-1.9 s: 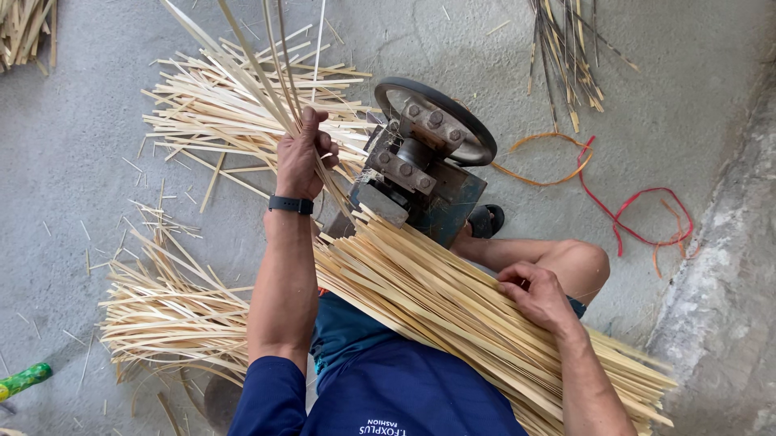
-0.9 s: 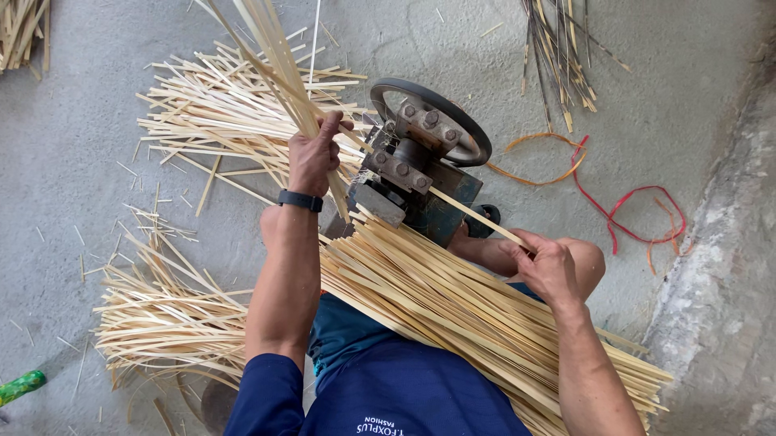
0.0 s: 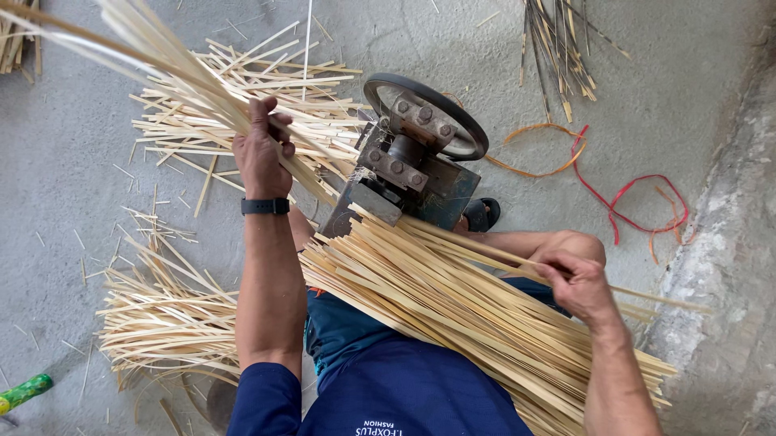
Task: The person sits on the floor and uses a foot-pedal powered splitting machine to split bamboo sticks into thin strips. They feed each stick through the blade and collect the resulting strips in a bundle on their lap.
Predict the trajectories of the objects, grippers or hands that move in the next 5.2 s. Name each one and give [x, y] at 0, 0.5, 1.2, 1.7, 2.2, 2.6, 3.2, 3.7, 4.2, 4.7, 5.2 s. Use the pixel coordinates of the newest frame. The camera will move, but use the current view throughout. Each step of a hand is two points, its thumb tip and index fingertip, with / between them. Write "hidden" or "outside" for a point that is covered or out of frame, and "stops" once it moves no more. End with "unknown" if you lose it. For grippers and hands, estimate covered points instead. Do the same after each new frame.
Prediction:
bunch of thin split bamboo strips: [194, 79] [250, 81] [199, 61] [202, 84] [273, 76] [249, 63] [259, 80] [257, 64] [193, 83] [268, 81] [275, 68]
flat bamboo stick: [552, 269] [510, 235] [259, 95] hidden hidden hidden hidden hidden hidden hidden hidden
flat bamboo stick: hidden hidden [524, 274] [591, 274] [516, 240] [271, 91] hidden hidden hidden hidden hidden
flat bamboo stick: hidden hidden hidden [528, 264] [528, 264] [554, 273] [472, 212] [274, 82] hidden hidden hidden
flat bamboo stick: hidden hidden hidden hidden hidden hidden hidden hidden [570, 261] [495, 221] [268, 72]
left hand: [253, 101]/[274, 102] [321, 118]/[323, 120] [271, 95]/[289, 97] [260, 109]/[278, 113] [333, 115]/[339, 128] [313, 102]/[323, 109] [327, 120]/[326, 124] [318, 101]/[330, 108] [252, 109]/[273, 118] [338, 120]/[329, 119] [327, 98]/[337, 108]
right hand: [540, 268]/[538, 260] [507, 241]/[510, 225] [513, 273]/[514, 265] [568, 260]/[569, 257] [513, 239]/[515, 234] [527, 268]/[526, 263] [502, 234]/[504, 224] [504, 275]/[503, 276] [568, 261]/[568, 257] [532, 241]/[528, 235] [495, 268]/[497, 259]

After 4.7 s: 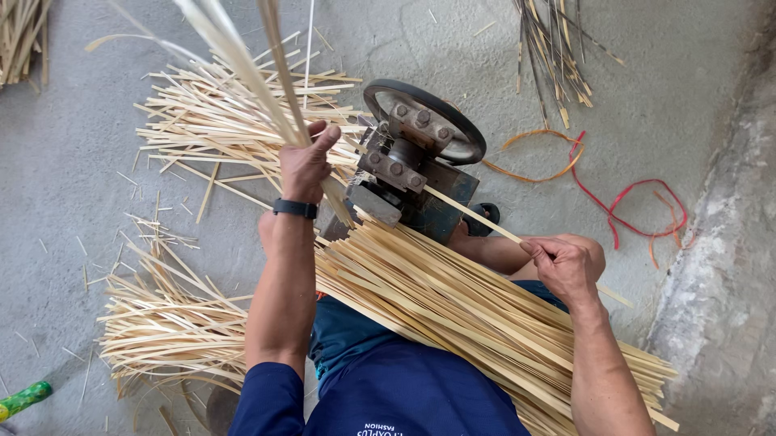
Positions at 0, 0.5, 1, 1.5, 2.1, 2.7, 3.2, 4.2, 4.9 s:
large bundle of flat bamboo sticks: [480, 319] [480, 319] [452, 308] [446, 291] [453, 317] [488, 324] [490, 336] [528, 341] [528, 341]
bunch of thin split bamboo strips: [267, 91] [274, 78] [112, 225] [142, 336] [182, 322] [182, 322] [182, 322] hidden hidden
flat bamboo stick: [491, 225] [267, 82] hidden hidden hidden hidden hidden hidden hidden
flat bamboo stick: hidden hidden hidden hidden hidden hidden hidden [622, 288] [348, 115]
left hand: [335, 128]/[327, 127] [324, 107]/[335, 116] [174, 225]/[161, 234] [179, 332]/[158, 383] [398, 301]/[403, 277] [409, 293]/[425, 275] [403, 301]/[415, 292] [324, 124]/[325, 118] [348, 106]/[355, 93]
right hand: [528, 245]/[525, 239] [492, 272]/[494, 263] [497, 269]/[501, 267] [497, 261]/[502, 254] [473, 284]/[449, 260] [477, 316]/[475, 257] [474, 278]/[475, 262] [557, 257]/[558, 243] [521, 239]/[518, 224]

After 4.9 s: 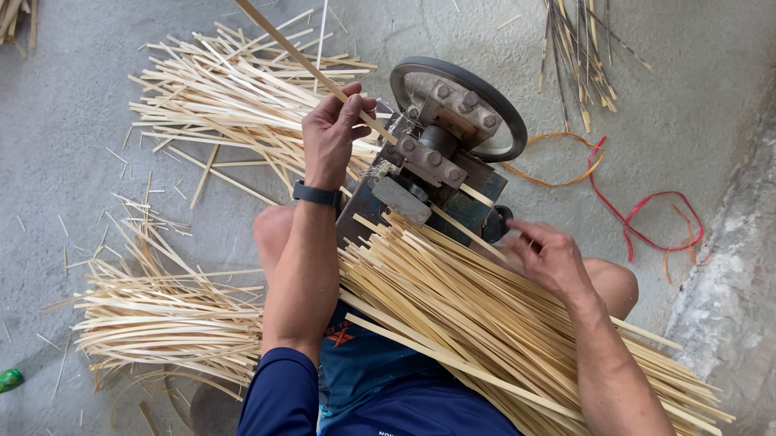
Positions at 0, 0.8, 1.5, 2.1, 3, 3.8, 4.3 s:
small bunch of thin bamboo strips: hidden hidden [292, 70] [316, 83] [272, 79] [300, 82] [331, 130]
flat bamboo stick: [352, 105] [296, 61] hidden hidden hidden hidden hidden
flat bamboo stick: [497, 254] [466, 190] [292, 72] hidden hidden hidden hidden
flat bamboo stick: hidden hidden [589, 277] [474, 193] hidden hidden hidden
flat bamboo stick: hidden hidden hidden hidden [598, 265] [355, 107] hidden
left hand: [353, 95]/[360, 84] [334, 90]/[342, 98] [332, 86]/[348, 89] [359, 94]/[360, 97] [301, 81]/[316, 90] [349, 93]/[355, 91] [370, 131]/[376, 140]
right hand: [511, 241]/[508, 227] [504, 215]/[503, 205] [555, 267]/[551, 259] [527, 236]/[527, 230] [580, 257]/[579, 249] [529, 279]/[527, 268] [555, 253]/[573, 222]

